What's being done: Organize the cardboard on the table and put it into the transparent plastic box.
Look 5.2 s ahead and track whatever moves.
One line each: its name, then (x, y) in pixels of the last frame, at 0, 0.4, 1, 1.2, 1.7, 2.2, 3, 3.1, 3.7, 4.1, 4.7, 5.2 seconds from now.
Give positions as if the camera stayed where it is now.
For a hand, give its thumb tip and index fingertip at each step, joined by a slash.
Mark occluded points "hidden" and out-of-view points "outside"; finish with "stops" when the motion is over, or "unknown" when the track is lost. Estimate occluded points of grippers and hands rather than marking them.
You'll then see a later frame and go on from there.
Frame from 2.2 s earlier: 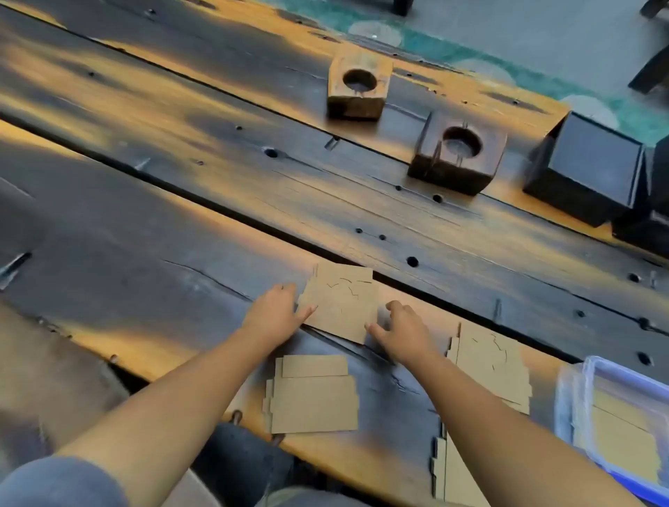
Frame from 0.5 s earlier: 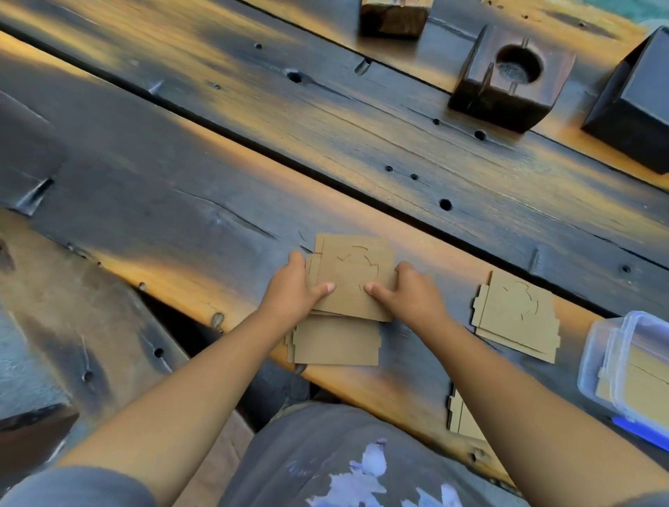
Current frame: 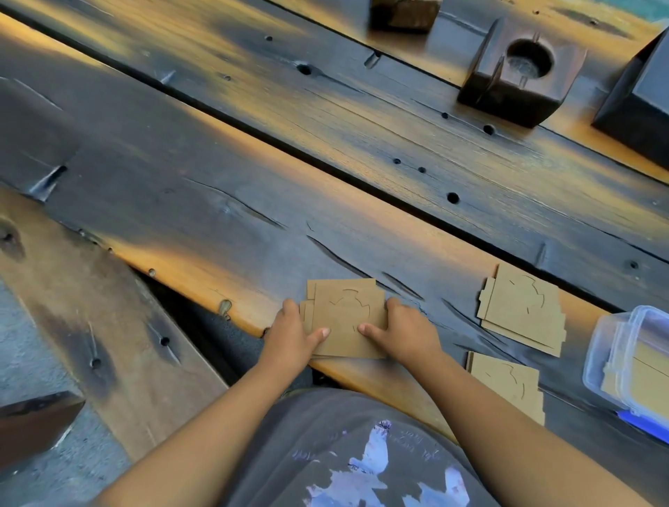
stack of die-cut cardboard: (346, 319) (345, 321) (349, 319) (371, 317) (531, 316) (562, 305) (565, 321) (566, 336) (549, 411) (544, 415) (538, 421) (668, 449)
left hand: (328, 327)/(303, 318) (330, 330)/(304, 317) (328, 325)/(310, 317) (345, 324)/(333, 317) (481, 310)/(457, 292) (512, 302)/(489, 284) (508, 317)/(491, 297) (507, 328)/(493, 309) (488, 401)/(474, 377) (487, 404)/(465, 377) (485, 401)/(462, 384) (574, 399)/(544, 377)
right hand: (360, 323)/(386, 315) (360, 325)/(387, 314) (369, 323)/(381, 320) (388, 324)/(397, 321) (525, 325)/(538, 328) (549, 317)/(565, 318) (550, 325)/(562, 318) (550, 337)/(561, 331) (532, 409)/(545, 395) (529, 413)/(542, 395) (522, 416)/(538, 416) (622, 432)/(622, 422)

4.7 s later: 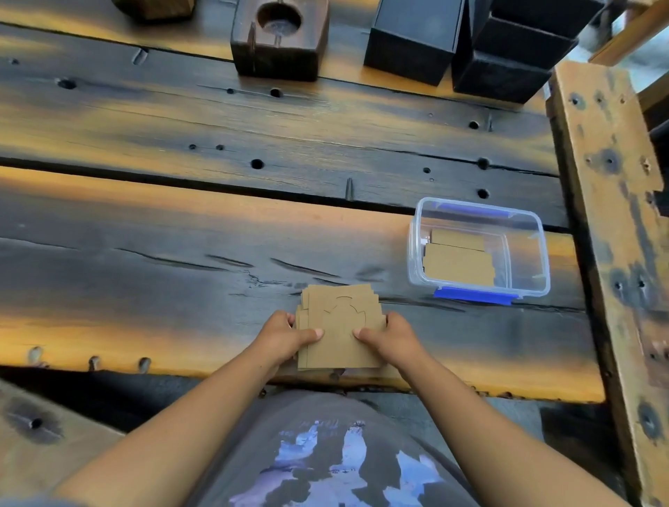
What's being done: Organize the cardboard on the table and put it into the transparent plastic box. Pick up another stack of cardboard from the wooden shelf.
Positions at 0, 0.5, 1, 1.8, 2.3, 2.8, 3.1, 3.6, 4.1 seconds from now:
stack of die-cut cardboard: (339, 327) (387, 300) (547, 243) (504, 239) (484, 245) (492, 248) (514, 249) (514, 249) hidden
left hand: (321, 332)/(301, 326) (355, 296)/(334, 288) (482, 241)/(450, 231) (458, 247)/(437, 242) (439, 261)/(424, 259) (442, 257)/(423, 246) (463, 242)/(456, 232) (611, 330)/(596, 313) outside
right hand: (352, 330)/(371, 325) (397, 306)/(409, 298) (520, 246)/(519, 244) (489, 251)/(493, 250) (471, 259)/(488, 255) (480, 259)/(492, 254) (515, 258)/(518, 253) (655, 389)/(651, 388) outside

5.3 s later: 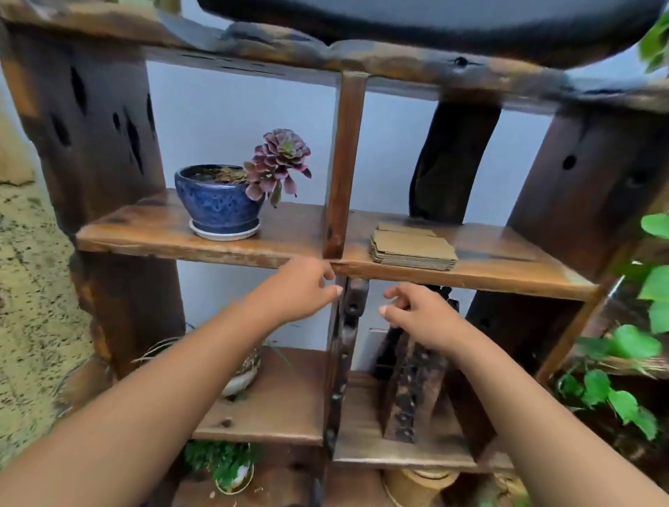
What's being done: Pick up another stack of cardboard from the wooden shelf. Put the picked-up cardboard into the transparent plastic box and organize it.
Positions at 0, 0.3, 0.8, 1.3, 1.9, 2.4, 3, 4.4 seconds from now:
thick stack of plain cardboard: (412, 248) (412, 248) (415, 245) (413, 246) (424, 306) (402, 469) outside hidden
left hand: (342, 287)/(333, 278) (395, 227)/(384, 224) (396, 240)/(367, 232) (392, 246)/(366, 237) (400, 309)/(384, 297) (372, 478)/(371, 443) outside unknown
right hand: (378, 306)/(381, 296) (436, 235)/(437, 233) (436, 244)/(447, 245) (431, 257)/(443, 248) (450, 318)/(457, 307) (433, 494)/(437, 467) outside unknown

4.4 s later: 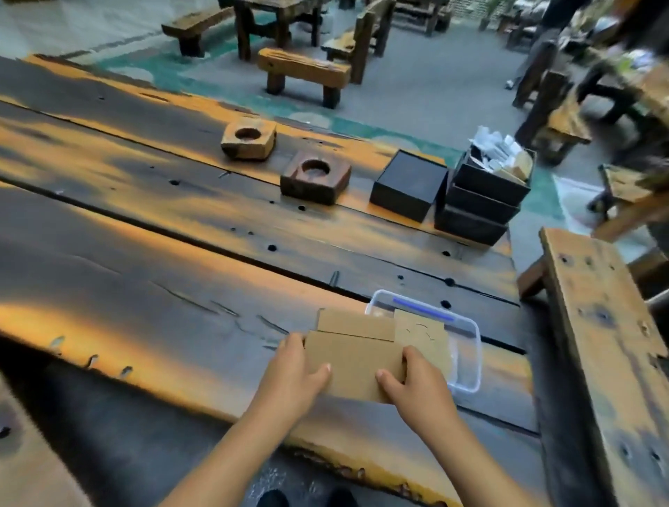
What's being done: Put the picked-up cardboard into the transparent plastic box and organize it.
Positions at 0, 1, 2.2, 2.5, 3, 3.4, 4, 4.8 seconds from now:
thick stack of plain cardboard: (354, 358) (427, 331) (417, 344) (415, 345) (415, 347) (415, 350) (415, 354) (408, 353)
left hand: (327, 357)/(314, 340) (411, 326)/(400, 314) (412, 342)/(400, 328) (412, 344)/(398, 330) (410, 344)/(399, 332) (410, 345)/(391, 336) (413, 345)/(388, 339) (409, 346)/(384, 335)
right hand: (377, 368)/(394, 370) (451, 341)/(455, 339) (426, 346)/(435, 339) (425, 344)/(434, 340) (425, 349)/(431, 342) (423, 347)/(432, 346) (425, 354)/(438, 341) (417, 353)/(436, 353)

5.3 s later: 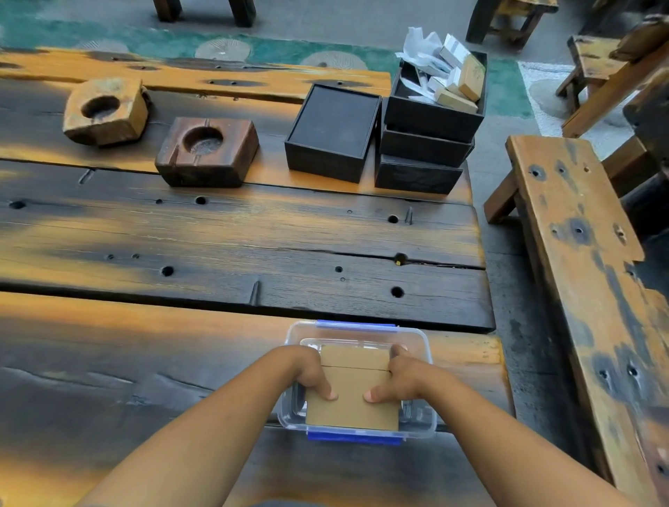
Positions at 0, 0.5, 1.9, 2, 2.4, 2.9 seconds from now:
left hand: (336, 396)/(322, 377) (336, 398)/(316, 371) (333, 412)/(312, 394) (334, 416)/(310, 395) (337, 409)/(316, 392) (340, 402)/(314, 378)
right hand: (363, 394)/(388, 363) (362, 402)/(391, 365) (362, 407)/(386, 377) (362, 408)/(386, 376) (364, 409)/(385, 379) (362, 407)/(388, 381)

